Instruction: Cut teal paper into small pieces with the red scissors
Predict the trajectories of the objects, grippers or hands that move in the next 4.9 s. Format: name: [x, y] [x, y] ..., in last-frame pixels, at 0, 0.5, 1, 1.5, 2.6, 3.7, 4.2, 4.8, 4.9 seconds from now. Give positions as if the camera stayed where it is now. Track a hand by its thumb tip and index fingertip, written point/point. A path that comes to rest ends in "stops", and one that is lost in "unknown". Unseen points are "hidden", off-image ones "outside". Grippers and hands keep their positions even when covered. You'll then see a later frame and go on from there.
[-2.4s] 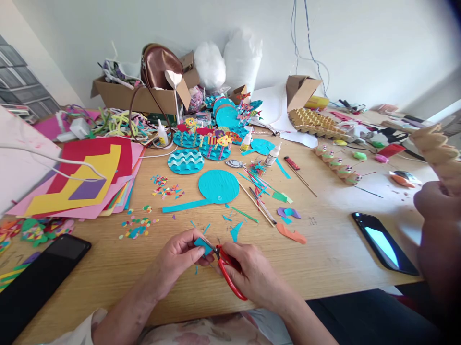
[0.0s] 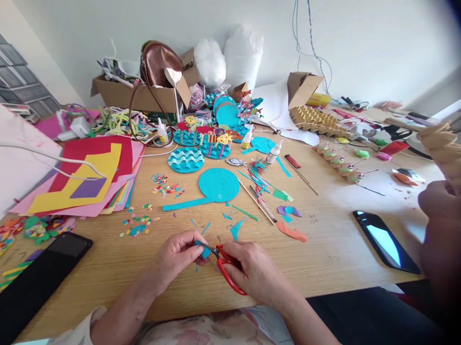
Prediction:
red-handled scissors: [225, 263] [225, 264] [225, 261] [225, 263] [270, 252] stops
small teal paper piece: [204, 249] [205, 250] [204, 249] [205, 250] [214, 230] [235, 212] [219, 197] stops
left hand: [208, 248]/[209, 254] [209, 248]/[210, 255] [207, 247]/[208, 253] [210, 249]/[208, 256] [214, 231]/[214, 234] [230, 212]/[227, 220] [205, 196]/[215, 199] stops
right hand: [224, 261]/[232, 270] [222, 262]/[230, 268] [224, 260]/[231, 267] [223, 261]/[231, 268] [275, 253]/[275, 255] [237, 212]/[238, 212] [231, 195]/[229, 193] [228, 195]/[225, 194] [228, 195]/[225, 194]

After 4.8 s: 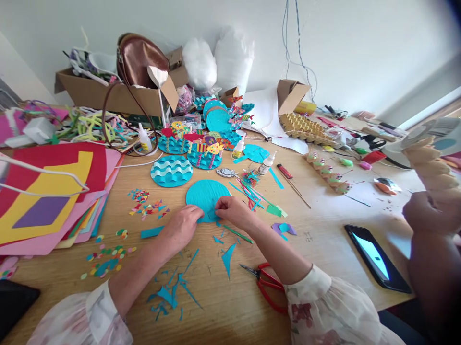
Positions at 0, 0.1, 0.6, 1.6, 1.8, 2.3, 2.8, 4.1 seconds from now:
left hand: [192, 218]/[205, 220] [192, 218]/[205, 221] [193, 218]/[210, 220] [200, 221]/[210, 220] [197, 220]/[210, 218] [159, 192]/[174, 188] [175, 219]/[196, 215] [191, 222]/[204, 222]
right hand: [219, 213]/[216, 212] [219, 213]/[216, 212] [219, 213]/[215, 212] [221, 210]/[218, 207] [223, 212]/[216, 211] [233, 214]/[220, 215] [234, 222]/[219, 222] [224, 223]/[209, 221]

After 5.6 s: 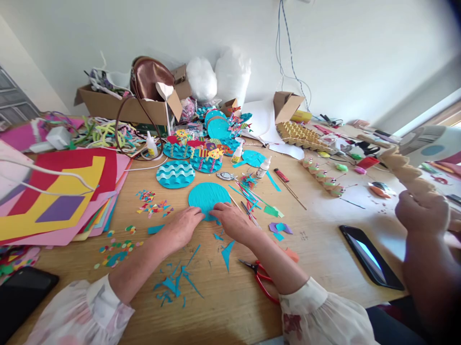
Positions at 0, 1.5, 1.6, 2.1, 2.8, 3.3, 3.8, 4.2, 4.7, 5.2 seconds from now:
right hand: [222, 219]/[209, 217] [224, 217]/[213, 219] [222, 219]/[210, 219] [221, 220]/[209, 220] [222, 218]/[210, 218] [222, 219]/[210, 219] [223, 217]/[212, 219] [220, 217]/[210, 218] [228, 213]/[218, 216] [220, 218]/[211, 220]

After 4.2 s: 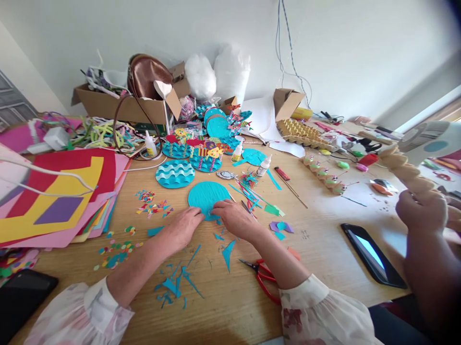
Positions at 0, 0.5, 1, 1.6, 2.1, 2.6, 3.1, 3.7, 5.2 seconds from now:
small teal paper piece: [207, 216] [209, 216] [209, 217] [211, 217] [211, 216] [211, 215] [211, 215] [216, 215] [281, 207]
long teal paper strip: [156, 231] [156, 231] [156, 231] [156, 231] [156, 231] [180, 225] [184, 235] [186, 221] [243, 232]
left hand: [192, 221]/[205, 221] [191, 220]/[205, 221] [193, 220]/[205, 222] [185, 205]/[194, 206] [190, 215]/[191, 218] [192, 216]/[193, 219] [196, 216]/[194, 218] [208, 216]/[202, 217] [247, 221]/[241, 220]
right hand: [220, 216]/[210, 218] [228, 213]/[218, 215] [220, 218]/[211, 220] [239, 237]/[223, 234] [238, 286]/[221, 290] [231, 290]/[215, 295] [231, 287]/[216, 289] [230, 285]/[218, 290] [247, 248]/[242, 236]

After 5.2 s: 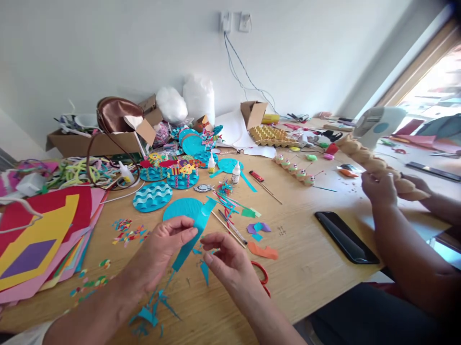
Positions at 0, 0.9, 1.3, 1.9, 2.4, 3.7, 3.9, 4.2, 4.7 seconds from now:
small teal paper piece: [205, 211] [181, 220] [179, 220] [169, 230] [170, 228] [171, 233] stops
long teal paper strip: [192, 240] [191, 256] [195, 251] [196, 259] [184, 235] [191, 239] stops
left hand: [199, 229]/[197, 229] [195, 233]/[195, 222] [189, 233]/[192, 221] [183, 222]/[178, 224] [183, 220]/[180, 225] [184, 229]/[180, 233] [184, 228]/[180, 232] [183, 230]/[184, 230] [184, 229]/[178, 236]
right hand: [204, 255]/[203, 245] [192, 238]/[199, 238] [193, 233]/[199, 234] [193, 242]/[197, 241] [184, 234]/[190, 236] [191, 237]/[192, 241] stops

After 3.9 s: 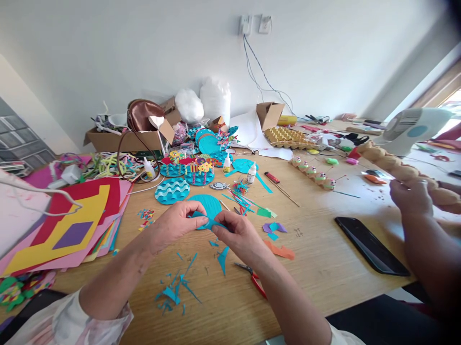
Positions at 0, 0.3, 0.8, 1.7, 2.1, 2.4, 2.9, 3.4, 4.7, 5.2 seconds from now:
small teal paper piece: [204, 218] [204, 219] [204, 220] [202, 217] [196, 211] [197, 212] hidden hidden hidden hidden
long teal paper strip: [219, 226] [217, 226] [217, 226] [216, 225] [236, 245] [220, 228] [225, 245] [231, 240] hidden [266, 187]
left hand: [208, 220]/[203, 223] [207, 220]/[207, 221] [208, 219]/[202, 226] [209, 221]/[207, 221] [206, 216]/[203, 216] [207, 220]/[205, 219] [207, 209]/[209, 210] [220, 216]/[217, 210] unknown
right hand: [214, 228]/[215, 232] [215, 229]/[216, 233] [215, 228]/[217, 233] [213, 226]/[217, 231] [218, 223]/[219, 224] [219, 228]/[219, 227] [218, 227]/[219, 228] [223, 226]/[226, 227] unknown

